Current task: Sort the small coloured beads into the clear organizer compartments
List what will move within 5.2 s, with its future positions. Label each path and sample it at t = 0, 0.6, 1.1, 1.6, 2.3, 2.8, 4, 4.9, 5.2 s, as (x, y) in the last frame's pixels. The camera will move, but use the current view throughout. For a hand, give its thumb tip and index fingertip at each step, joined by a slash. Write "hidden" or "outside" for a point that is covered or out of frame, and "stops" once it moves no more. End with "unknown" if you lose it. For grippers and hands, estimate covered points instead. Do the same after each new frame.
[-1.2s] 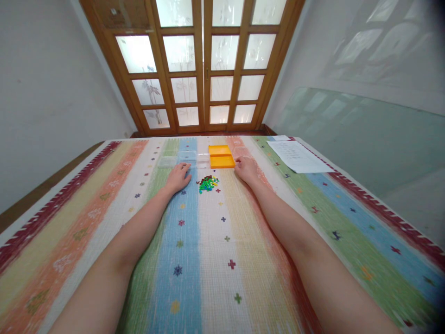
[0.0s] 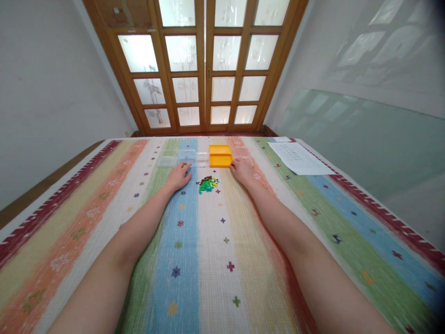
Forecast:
clear plastic box: (168, 160) (168, 160) (165, 160) (163, 165) (180, 164) (204, 175) (197, 173) (171, 161) (169, 158)
left hand: (191, 174)/(193, 165) (189, 172)/(191, 164) (169, 169)/(167, 161) (163, 172)/(159, 162) (187, 167)/(184, 159) (209, 177)/(205, 170) (201, 177)/(203, 177) (169, 169)/(174, 168) (170, 168)/(174, 167)
right hand: (232, 166)/(231, 166) (232, 166)/(231, 167) (234, 164)/(232, 162) (234, 164)/(232, 163) (220, 168)/(216, 167) (211, 179)/(208, 178) (223, 162)/(220, 161) (220, 168)/(216, 166) (217, 170)/(215, 169)

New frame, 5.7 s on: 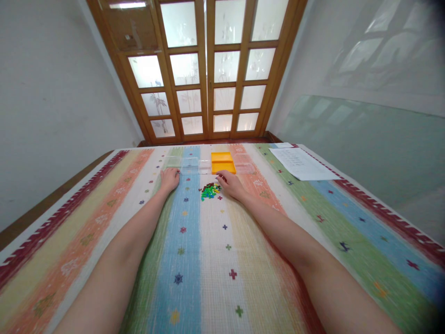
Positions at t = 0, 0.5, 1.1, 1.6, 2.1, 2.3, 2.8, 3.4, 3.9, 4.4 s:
left hand: (177, 174)/(180, 173) (180, 174)/(181, 169) (183, 178)/(186, 174) (182, 177)/(186, 173) (182, 176)/(185, 169) (198, 181)/(201, 175) (221, 194)/(225, 188) (216, 187)/(220, 187) (204, 186)/(208, 180) (202, 188)/(207, 181)
right hand: (218, 178)/(215, 175) (219, 177)/(217, 175) (228, 175)/(227, 172) (232, 175)/(230, 172) (232, 174)/(230, 171) (232, 172)/(230, 170) (229, 173)/(226, 172) (223, 178)/(222, 180) (215, 188)/(218, 187) (210, 184)/(213, 179)

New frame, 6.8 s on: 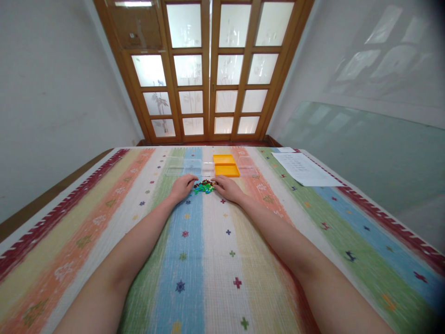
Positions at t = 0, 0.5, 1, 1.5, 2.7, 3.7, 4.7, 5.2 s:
left hand: (195, 181)/(199, 181) (191, 178)/(194, 175) (180, 173)/(181, 169) (178, 175)/(181, 169) (180, 176)/(180, 168) (183, 177)/(187, 174) (185, 177)/(189, 176) (190, 179)/(193, 179)
right hand: (214, 186)/(210, 182) (214, 186)/(210, 183) (214, 186)/(210, 184) (214, 186)/(210, 184) (214, 186)/(210, 184) (198, 204)/(189, 201) (200, 200)/(200, 201) (203, 198)/(204, 199)

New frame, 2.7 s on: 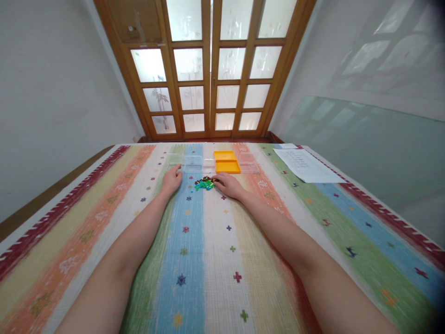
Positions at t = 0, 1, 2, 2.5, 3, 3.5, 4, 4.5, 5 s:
left hand: (180, 173)/(181, 165) (184, 173)/(188, 171) (186, 174)/(190, 173) (190, 176)/(194, 176) (193, 179)/(198, 179) (193, 180)/(197, 180) (194, 181)/(197, 181) stops
right hand: (215, 183)/(211, 181) (198, 201)/(189, 197) (201, 197)/(201, 197) (204, 195)/(205, 196) (243, 164)/(241, 165) (249, 164)/(245, 162) (250, 165)/(246, 162) (248, 166)/(244, 165) (240, 169)/(236, 168)

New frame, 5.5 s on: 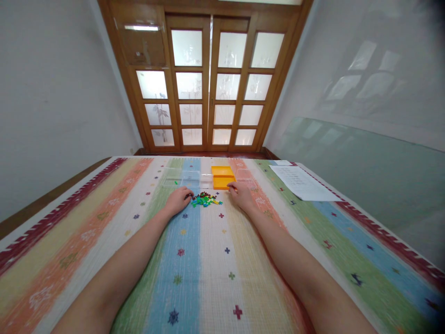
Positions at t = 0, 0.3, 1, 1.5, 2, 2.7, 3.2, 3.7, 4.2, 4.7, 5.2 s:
left hand: (191, 196)/(194, 197) (189, 195)/(189, 196) (185, 187)/(186, 187) (183, 186)/(184, 179) (188, 191)/(191, 186) (191, 194)/(195, 192) (191, 194)/(195, 193) (192, 195)/(196, 193) (192, 195)/(196, 194) (192, 195)/(196, 194) (189, 202)/(193, 202)
right hand: (231, 188)/(226, 186) (231, 189)/(226, 187) (229, 190)/(224, 189) (228, 190)/(224, 190) (213, 198)/(211, 199) (213, 201)/(212, 200) (214, 196)/(213, 198) (222, 191)/(219, 190) (229, 186)/(225, 180) stops

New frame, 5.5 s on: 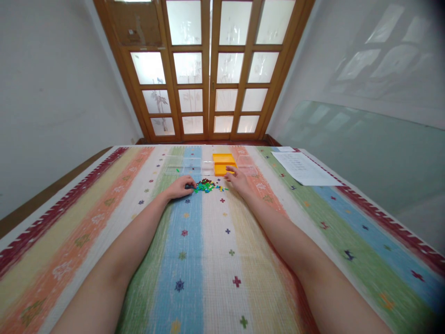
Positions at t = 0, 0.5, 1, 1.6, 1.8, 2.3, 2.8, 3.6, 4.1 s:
left hand: (192, 191)/(196, 190) (194, 185)/(195, 186) (196, 190)/(197, 189) (192, 183)/(194, 182) (188, 178)/(191, 177) (172, 172)/(173, 166) (174, 173)/(177, 168) (198, 186)/(202, 185) (201, 190)/(208, 189)
right hand: (227, 173)/(226, 168) (227, 174)/(225, 170) (227, 174)/(225, 170) (227, 174)/(224, 170) (226, 174)/(224, 170) (226, 174)/(224, 171) (222, 178)/(219, 176) (213, 189)/(209, 186) (213, 188)/(210, 186)

